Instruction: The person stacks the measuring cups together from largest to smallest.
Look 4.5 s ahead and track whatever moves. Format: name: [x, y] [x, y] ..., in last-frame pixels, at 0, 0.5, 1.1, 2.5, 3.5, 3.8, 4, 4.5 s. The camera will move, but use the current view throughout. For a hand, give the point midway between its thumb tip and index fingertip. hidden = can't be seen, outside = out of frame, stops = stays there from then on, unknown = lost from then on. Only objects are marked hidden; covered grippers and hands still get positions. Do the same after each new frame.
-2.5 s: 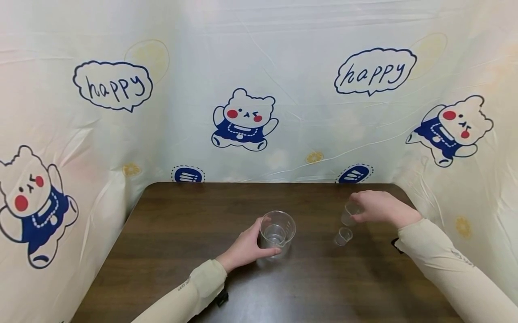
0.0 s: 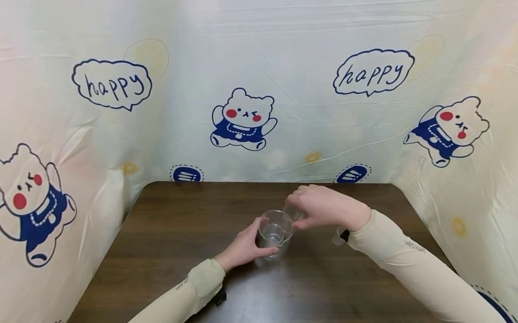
medium clear measuring cup: [291, 217] [282, 222] [275, 227] [273, 234] stops
right hand: [285, 219] [275, 221] [270, 227] [265, 232] stops

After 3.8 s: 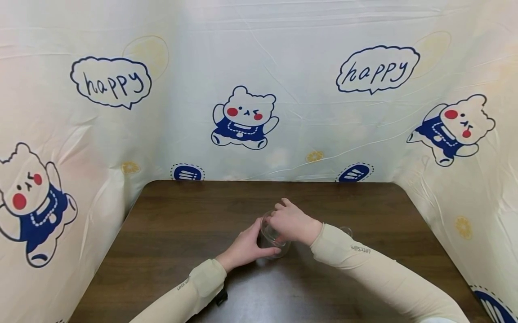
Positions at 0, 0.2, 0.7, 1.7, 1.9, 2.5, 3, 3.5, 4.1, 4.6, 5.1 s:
right hand: [266, 235] [266, 235] [266, 235] [266, 226] [269, 225] [284, 221] [297, 219] [312, 219] [326, 223] [335, 226] [337, 231]

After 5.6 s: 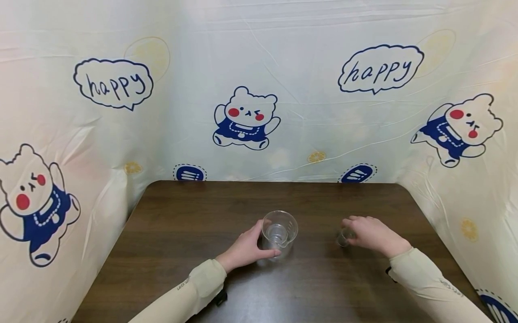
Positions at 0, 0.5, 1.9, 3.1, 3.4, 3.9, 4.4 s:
small clear measuring cup: [345, 238] [345, 237] [347, 233] [342, 229] [342, 228] [341, 225] [336, 222]
right hand: [340, 237] [339, 238] [342, 232] [338, 227] [338, 226] [336, 223] [331, 219]

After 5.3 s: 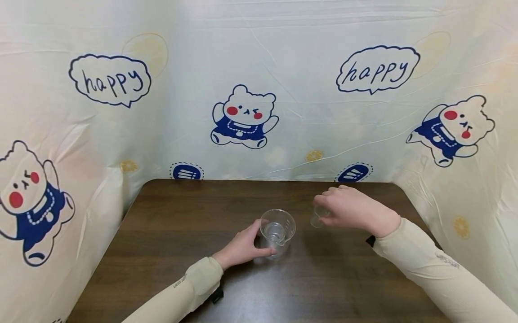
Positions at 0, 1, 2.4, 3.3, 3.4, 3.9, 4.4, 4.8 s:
small clear measuring cup: [320, 217] [301, 212] [279, 221] [275, 229] [275, 230] [274, 233] stops
right hand: [314, 217] [295, 214] [271, 222] [266, 229] stops

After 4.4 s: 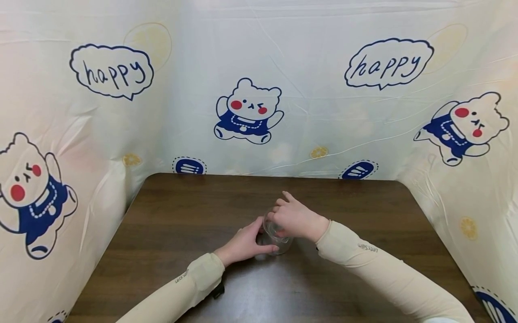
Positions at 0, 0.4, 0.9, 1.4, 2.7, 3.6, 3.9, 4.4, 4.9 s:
right hand: [266, 229] [266, 229] [267, 228] [267, 228] [268, 226] [284, 215] [294, 215] [305, 219] [306, 221]

